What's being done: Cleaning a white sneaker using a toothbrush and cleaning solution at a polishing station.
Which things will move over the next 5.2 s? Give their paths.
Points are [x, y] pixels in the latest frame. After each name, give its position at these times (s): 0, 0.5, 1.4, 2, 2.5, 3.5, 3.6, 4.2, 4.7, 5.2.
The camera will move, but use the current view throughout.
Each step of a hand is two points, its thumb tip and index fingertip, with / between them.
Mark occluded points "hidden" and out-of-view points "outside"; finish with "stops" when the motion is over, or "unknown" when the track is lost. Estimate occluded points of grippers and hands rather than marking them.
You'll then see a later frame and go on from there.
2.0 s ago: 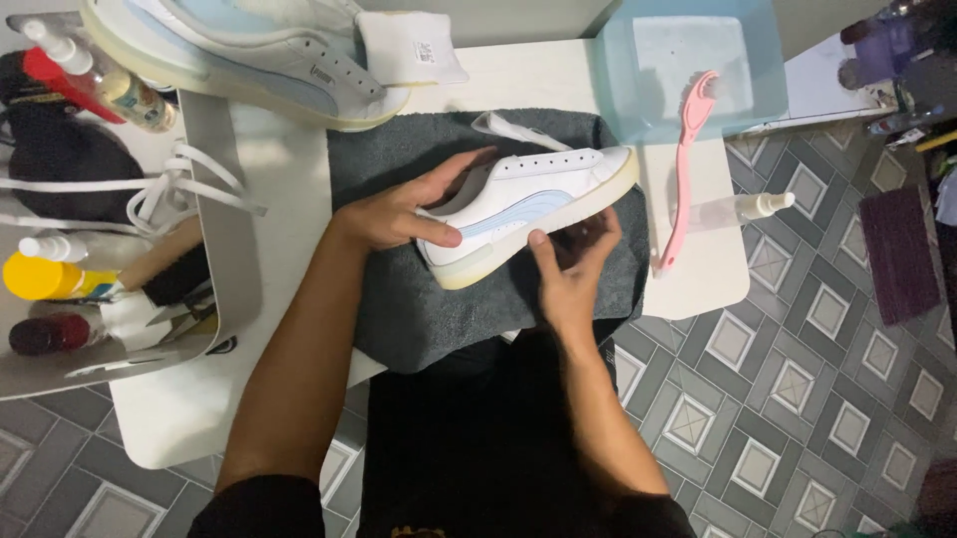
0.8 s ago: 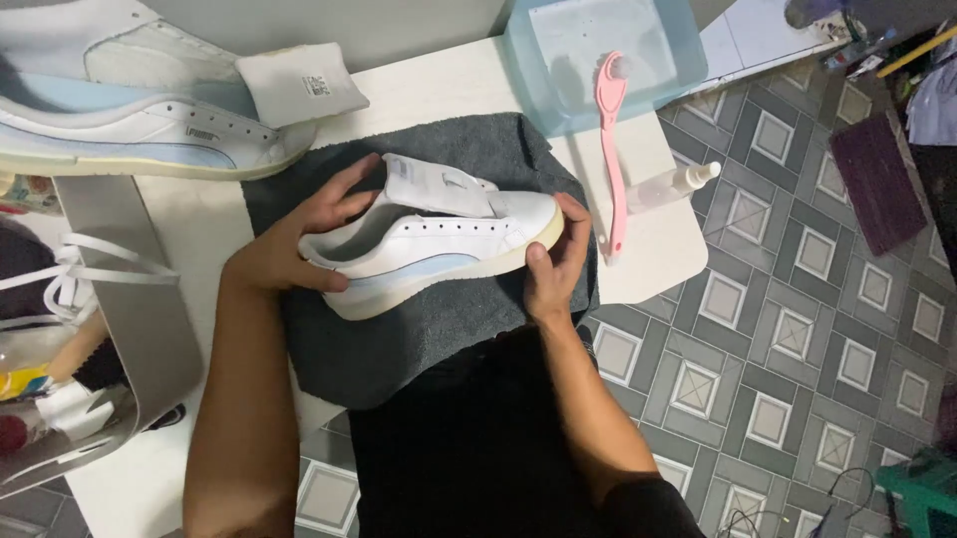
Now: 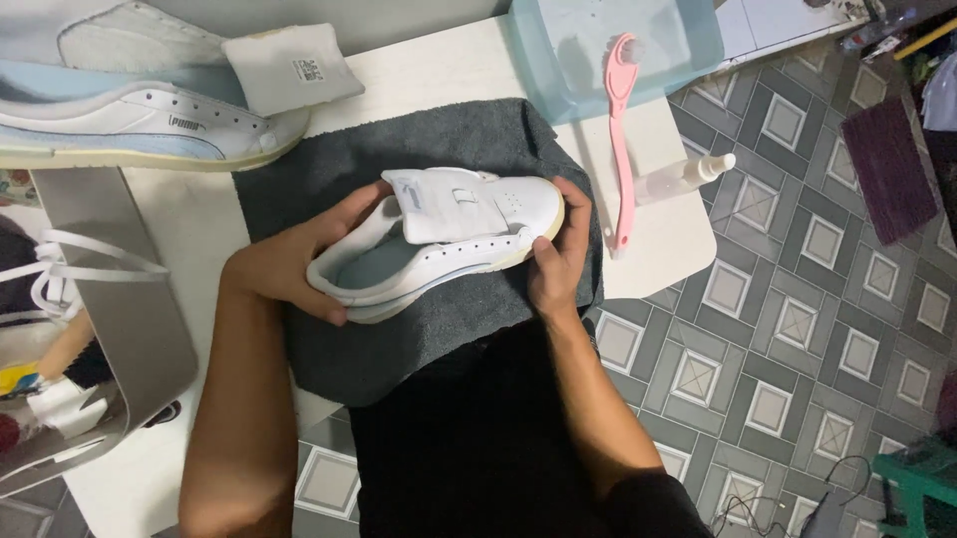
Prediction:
white sneaker with light blue stripe: [437, 242] [437, 240] [439, 240] [436, 238] [423, 203] [399, 257] [408, 273] [392, 267] [385, 272] [381, 273]
clear spray bottle with white nozzle: [682, 178] [682, 178] [682, 178] [682, 178] [682, 178] [682, 178] [682, 178] [682, 178] [528, 251] [522, 250]
left hand: [359, 326]/[390, 173] [357, 339]/[397, 186] [363, 335]/[408, 188] [353, 298]/[380, 163] [314, 170]/[331, 129] [397, 252]/[355, 194] [452, 257]/[428, 189] [460, 249]/[465, 206] [454, 250]/[462, 204] [456, 256]/[462, 207]
right hand: [537, 237]/[557, 182] [526, 250]/[558, 168] [526, 247]/[552, 167] [561, 218]/[556, 174] [560, 225]/[566, 171] [516, 225]/[518, 193] [523, 231]/[542, 199] [709, 164]/[784, 138] [500, 278]/[500, 232] [498, 277]/[493, 232]

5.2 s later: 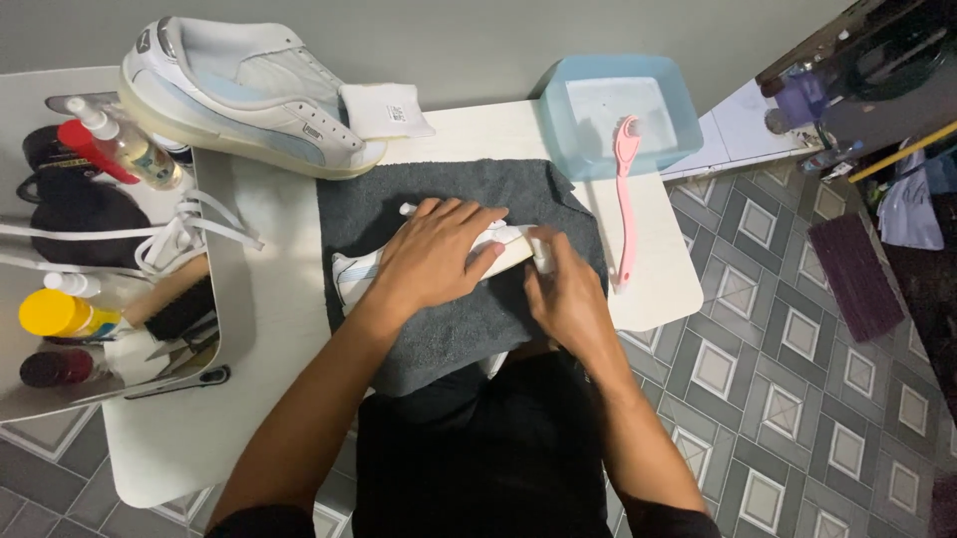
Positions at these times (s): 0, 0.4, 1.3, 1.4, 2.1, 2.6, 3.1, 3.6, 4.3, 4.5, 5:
white sneaker with light blue stripe: [434, 260] [438, 258] [444, 257] [444, 258] [448, 258] [445, 265] [450, 273] [447, 278] stops
pink long-handled brush: [624, 199] [624, 199] [624, 199] [624, 199] [624, 199] [624, 199] [621, 180] [621, 297] [639, 306] [626, 314] [597, 335]
clear spray bottle with white nozzle: [544, 263] [573, 253] [685, 237] [685, 238] [678, 241] stops
left hand: [498, 249]/[503, 216] [496, 248]/[504, 215] [500, 248]/[505, 214] [500, 247]/[506, 214] [496, 249]/[503, 216] [506, 262]/[512, 222] [514, 277]/[511, 236] [521, 290]/[510, 245] [522, 301]/[512, 252] [520, 299]/[513, 251] [512, 306]/[508, 252]
right hand: [526, 275]/[527, 236] [552, 260]/[580, 212] [663, 226]/[693, 214] [654, 234]/[703, 218] [412, 389]/[501, 274] [585, 342]/[574, 298] [613, 169]/[646, 126] [568, 254]/[565, 257] [557, 270]/[566, 256] [536, 285]/[540, 274] [515, 311]/[520, 282]

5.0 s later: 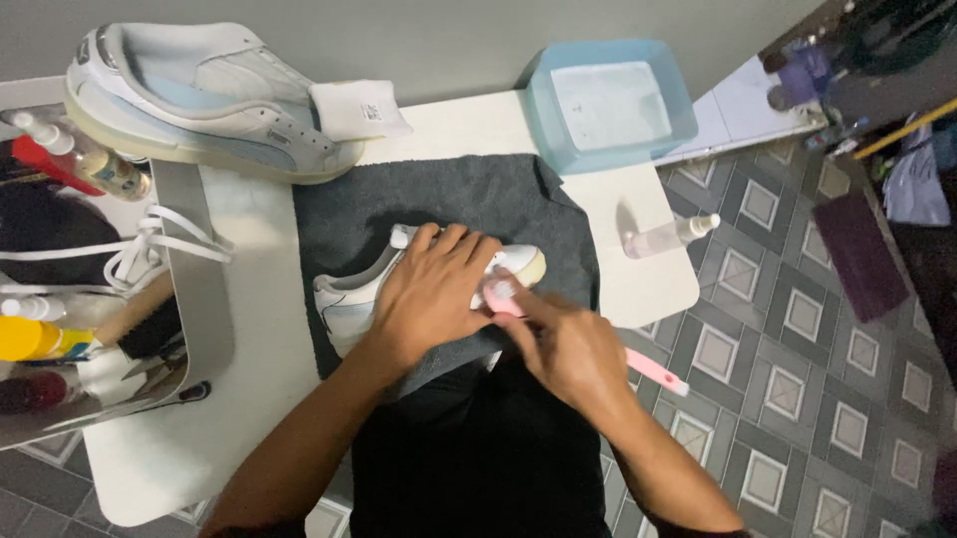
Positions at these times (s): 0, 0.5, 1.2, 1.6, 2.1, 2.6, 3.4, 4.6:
pink long-handled brush: [586, 339] [610, 320] [567, 333] [599, 327] [598, 343] [601, 348] [600, 334] [589, 338]
right hand: [499, 319]/[504, 288] [534, 278]/[540, 265] [509, 308]/[520, 277] [531, 276]/[541, 264] [506, 311]/[519, 314] [502, 312]/[515, 320] [527, 289]/[533, 279] [525, 301]/[537, 277]

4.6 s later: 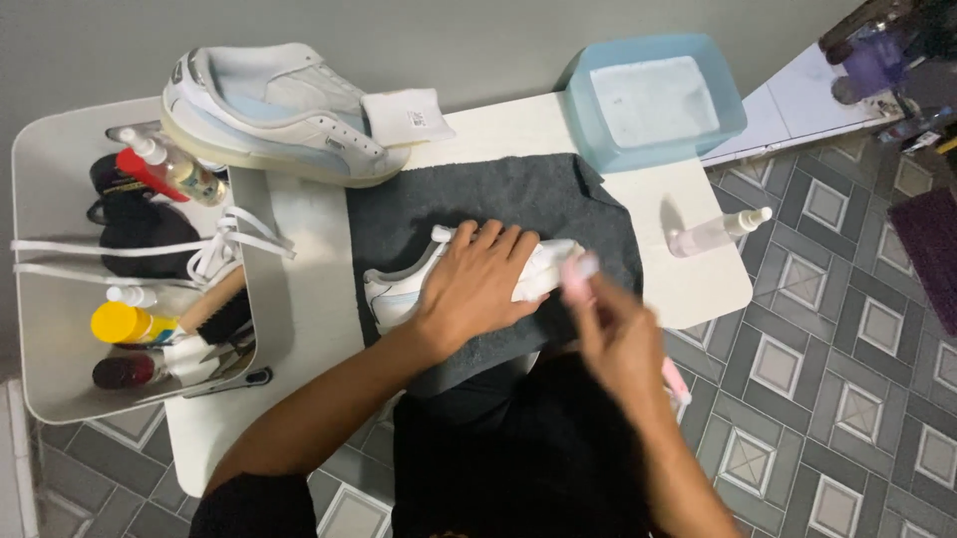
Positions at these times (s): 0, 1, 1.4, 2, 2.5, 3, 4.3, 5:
white sneaker with light blue stripe: [474, 278] [472, 278] [471, 279] [470, 278] [470, 280] [482, 300] stops
pink long-handled brush: [628, 332] [617, 338] [654, 326] [649, 322] [610, 328] [680, 313] [643, 301] [683, 299]
left hand: [541, 297]/[533, 243] [538, 298]/[531, 242] [541, 297]/[535, 244] [540, 297]/[534, 244] [538, 301]/[532, 246] [543, 339]/[552, 282] [550, 337]/[547, 279] [552, 335]/[544, 277]
right hand: [562, 293]/[574, 270] [545, 310]/[555, 284] [591, 278]/[607, 262] [577, 271]/[594, 258] [537, 311]/[546, 281] [679, 298]/[658, 323] [592, 279]/[594, 301] [637, 275]/[640, 293]

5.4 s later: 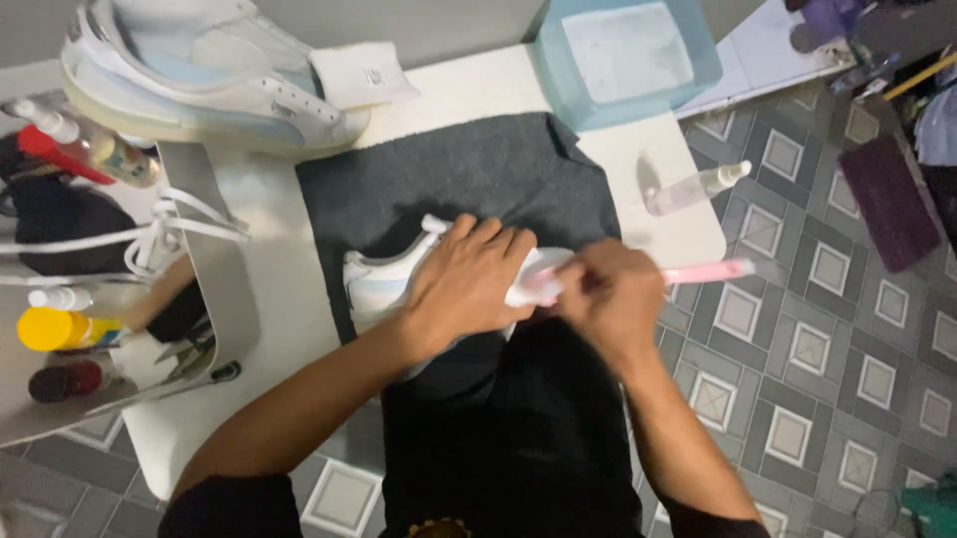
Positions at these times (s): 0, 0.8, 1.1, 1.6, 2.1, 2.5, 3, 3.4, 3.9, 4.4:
pink long-handled brush: [640, 278] [658, 268] [666, 267] [630, 280] [646, 282] [607, 287] [643, 269] [626, 275] [648, 276] [662, 262]
right hand: [569, 263]/[576, 281] [616, 245]/[617, 266] [613, 243]/[614, 259] [562, 264]/[564, 273] [614, 250]/[615, 273] [556, 267]/[560, 296] [593, 244]/[589, 255] [562, 258]/[562, 269] [579, 252]/[584, 270] [612, 235]/[610, 250]

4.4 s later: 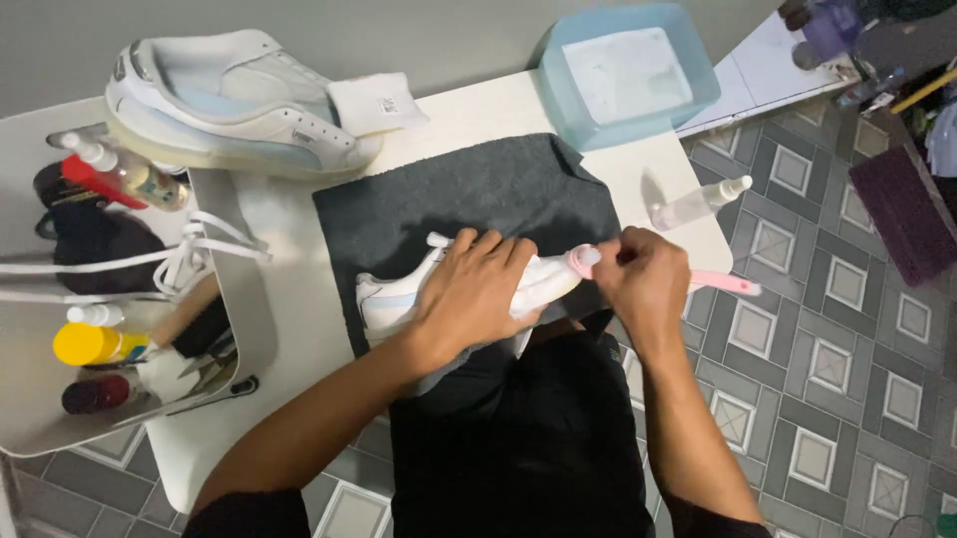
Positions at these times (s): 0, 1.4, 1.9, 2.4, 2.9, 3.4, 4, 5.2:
white sneaker with light blue stripe: [468, 294] [466, 295] [466, 293] [461, 285] [460, 289] [460, 289] [446, 273] [448, 274]
pink long-handled brush: [665, 275] [646, 288] [625, 296] [648, 264] [656, 264] [619, 285] [613, 283] [593, 330]
left hand: [540, 310]/[527, 258] [542, 310]/[526, 261] [538, 312]/[527, 256] [534, 290]/[518, 241] [533, 287]/[519, 243] [537, 285]/[520, 241] [497, 291]/[487, 218] [491, 287]/[489, 224]
right hand: [615, 249]/[614, 264] [590, 263]/[587, 278] [562, 279]/[565, 296] [599, 233]/[600, 249] [609, 233]/[609, 249] [567, 256]/[565, 274] [590, 267]/[580, 226] [535, 326]/[522, 308]

